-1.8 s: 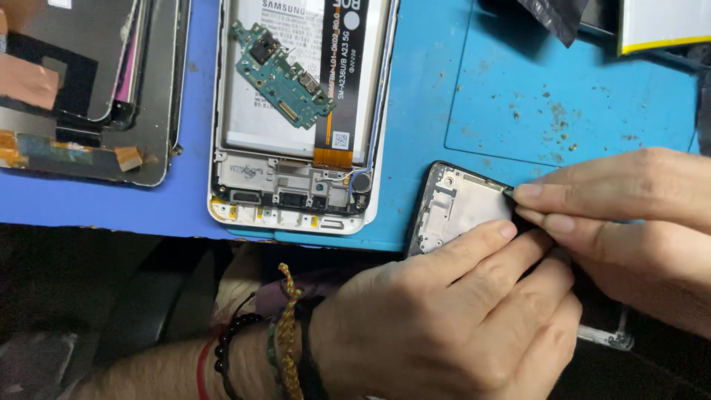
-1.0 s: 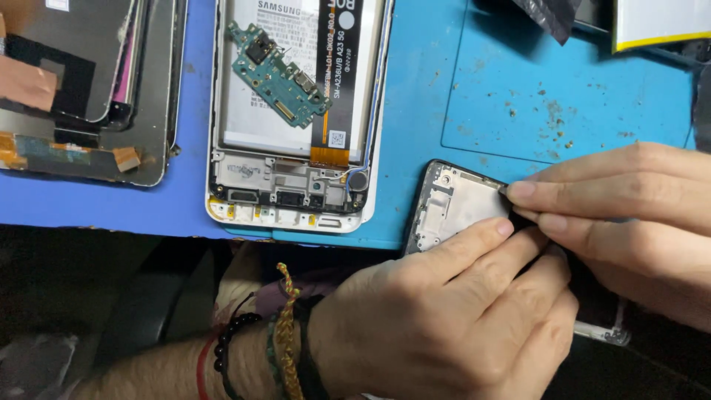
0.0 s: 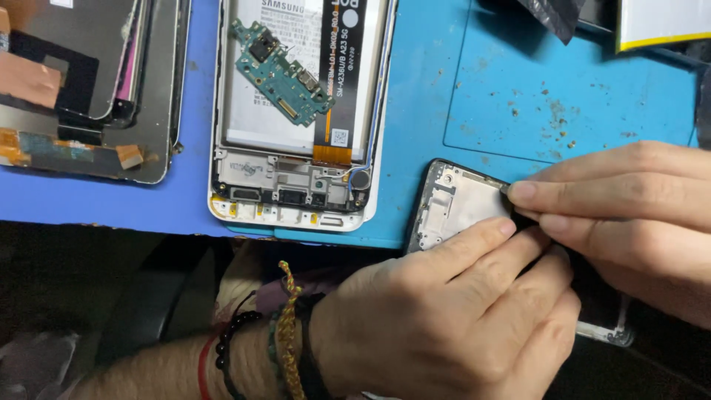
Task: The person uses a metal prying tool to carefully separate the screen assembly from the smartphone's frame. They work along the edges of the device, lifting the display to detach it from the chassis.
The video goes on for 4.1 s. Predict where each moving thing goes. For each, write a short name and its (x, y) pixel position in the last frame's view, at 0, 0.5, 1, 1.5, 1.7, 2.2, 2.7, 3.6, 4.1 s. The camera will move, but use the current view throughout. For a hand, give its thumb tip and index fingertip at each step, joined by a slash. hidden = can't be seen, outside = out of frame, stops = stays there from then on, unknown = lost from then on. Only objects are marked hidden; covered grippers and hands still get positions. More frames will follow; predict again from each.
metal prying tool: (589, 218) (652, 223) (619, 223) (593, 208) (590, 208) (606, 210) stops
left hand: (568, 296)/(556, 282) (562, 295)/(543, 292) (567, 309)/(563, 280) (564, 302)/(559, 278) (562, 303)/(557, 282) (568, 309)/(558, 288) (564, 309)/(560, 280) (567, 308)/(556, 293) (568, 309)/(570, 278)
right hand: (568, 270)/(552, 241) (596, 232)/(642, 225) (554, 262)/(566, 237) (546, 253)/(550, 230) (564, 262)/(553, 231) (548, 240)/(560, 229) (556, 253)/(551, 229) (547, 254)/(553, 230) (547, 262)/(542, 233)

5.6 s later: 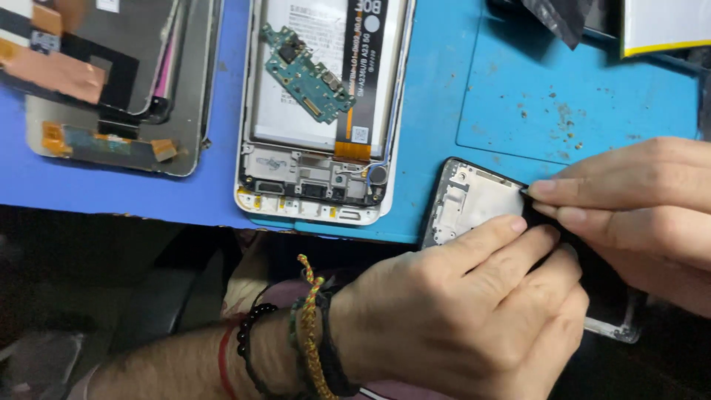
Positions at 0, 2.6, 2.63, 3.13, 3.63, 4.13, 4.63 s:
black and silver phone frame: (533, 252) (571, 258) (571, 258) (566, 262) (574, 260) (590, 262) (565, 252)
metal prying tool: (611, 212) (656, 208) (637, 199) (561, 221) (690, 230) outside outside
left hand: (569, 296)/(566, 270) (594, 301)/(590, 286) (593, 304)/(590, 288) (589, 320)/(579, 301) (591, 299)/(595, 291) (613, 306)/(608, 285) (616, 311)/(580, 279)
right hand: (567, 254)/(549, 228) (586, 237)/(587, 201) (577, 229)/(575, 189) (578, 201)/(564, 175) outside outside (669, 271)/(676, 273)

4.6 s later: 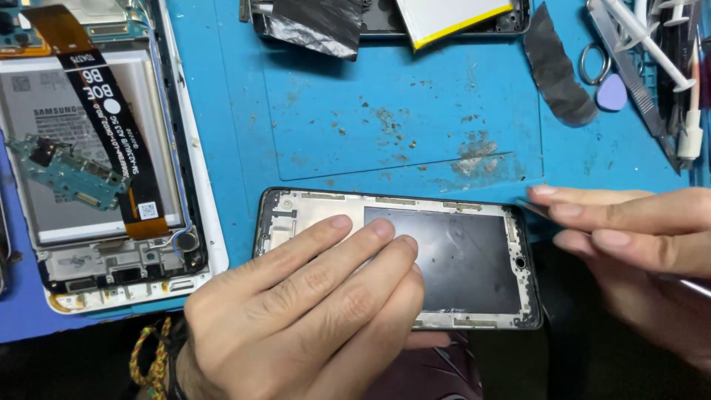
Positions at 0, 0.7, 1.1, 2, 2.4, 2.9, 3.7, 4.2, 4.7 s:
black and silver phone frame: (396, 258) (387, 256) (379, 259) (366, 261) (361, 266) (361, 272) stops
metal prying tool: (633, 256) (603, 262) (560, 242) (518, 226) (500, 231) (435, 219) (380, 203) (443, 205) (436, 210)
left hand: (449, 311)/(413, 283) (445, 306)/(414, 284) (431, 306)/(408, 283) (407, 293)/(390, 271) (386, 283)/(370, 301) (378, 299)/(366, 300) (378, 311)/(363, 304) (381, 306)/(366, 303) (382, 300)/(367, 306)
right hand: (573, 231)/(579, 232) (556, 276)/(562, 261) (521, 270)/(525, 256) (477, 249)/(491, 244) (459, 256)/(473, 241) (414, 259)/(407, 246) (360, 237)/(362, 240) (422, 237)/(422, 226) (414, 249)/(412, 235)

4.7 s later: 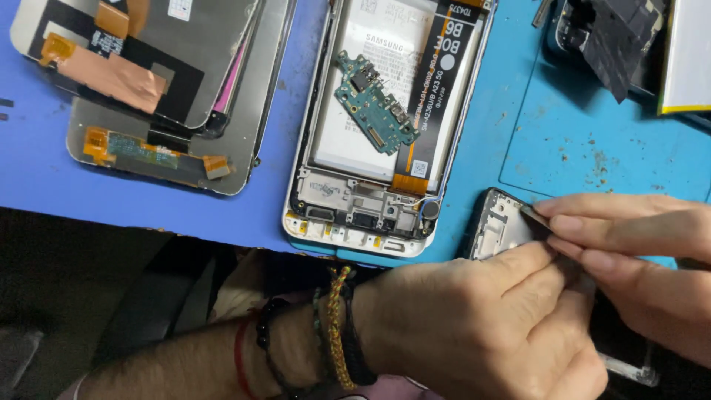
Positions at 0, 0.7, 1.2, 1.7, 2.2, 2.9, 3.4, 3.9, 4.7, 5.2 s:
black and silver phone frame: (564, 290) (569, 289) (585, 291) (579, 298) (580, 298) (590, 294) (583, 291) (579, 294) stops
metal prying tool: (628, 253) (612, 229) (635, 234) (644, 252) (650, 264) (697, 293) (686, 287) (650, 266) (618, 241) (635, 238)
left hand: (587, 321)/(565, 322) (591, 329)/(572, 322) (603, 326)/(583, 324) (599, 330)/(581, 325) (604, 333)/(581, 336) (610, 328)/(596, 320) (608, 331)/(590, 323) (600, 335)/(578, 330) (594, 340)/(579, 325) (598, 341)/(580, 328)
right hand: (574, 280)/(594, 268) (572, 256)/(588, 258) (575, 237)/(598, 265) unknown

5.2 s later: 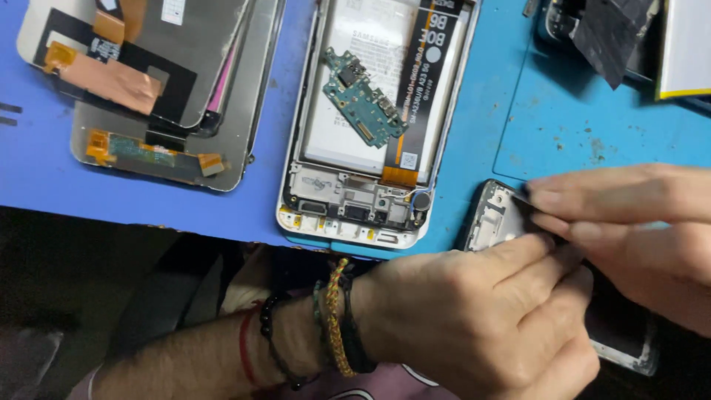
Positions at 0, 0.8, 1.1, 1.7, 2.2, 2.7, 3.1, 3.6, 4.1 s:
black and silver phone frame: (561, 280) (557, 287) (586, 297) (683, 372) (648, 333) (624, 322) stops
metal prying tool: (622, 224) (634, 237) outside outside outside (694, 359) (696, 362) (694, 346) (694, 344)
left hand: (581, 326)/(564, 313) (572, 328)/(550, 328) (615, 341)/(620, 326) outside (667, 332)/(683, 324) (642, 313)/(671, 297) (638, 313)/(667, 296) (644, 313)/(657, 303) (643, 316)/(662, 294)
right hand: (564, 241)/(586, 244) (534, 227)/(597, 217) (644, 240)/(654, 227) (699, 256)/outside (705, 264)/outside (652, 312)/(634, 278) (637, 304)/(666, 301) (665, 311)/(630, 268) (654, 310)/(649, 286)

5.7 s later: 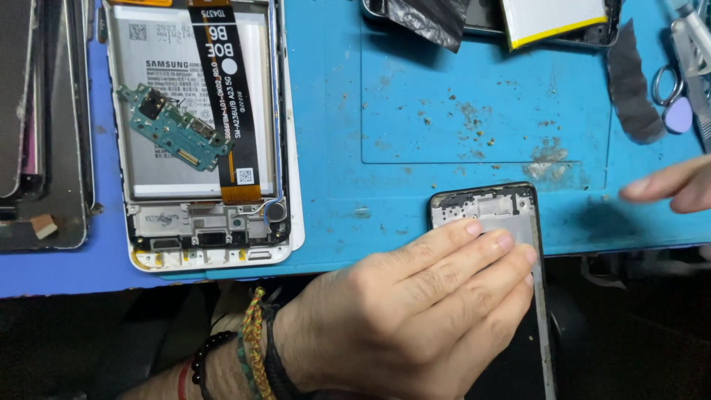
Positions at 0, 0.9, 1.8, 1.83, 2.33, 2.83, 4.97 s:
black and silver phone frame: (492, 302) (524, 309) (514, 304) (515, 303) (511, 300) (505, 308) (524, 333)
metal prying tool: hidden (570, 244) (682, 222) (682, 219) (693, 176) (601, 186) outside
thin strand of adhesive: hidden hidden (570, 210) (570, 210) (568, 173) hidden hidden
left hand: (510, 295)/(528, 270) (526, 299)/(550, 273) (528, 298)/(548, 276) (528, 299)/(548, 276) (524, 301)/(545, 274) (519, 304)/(542, 268) (530, 346)/(554, 312)

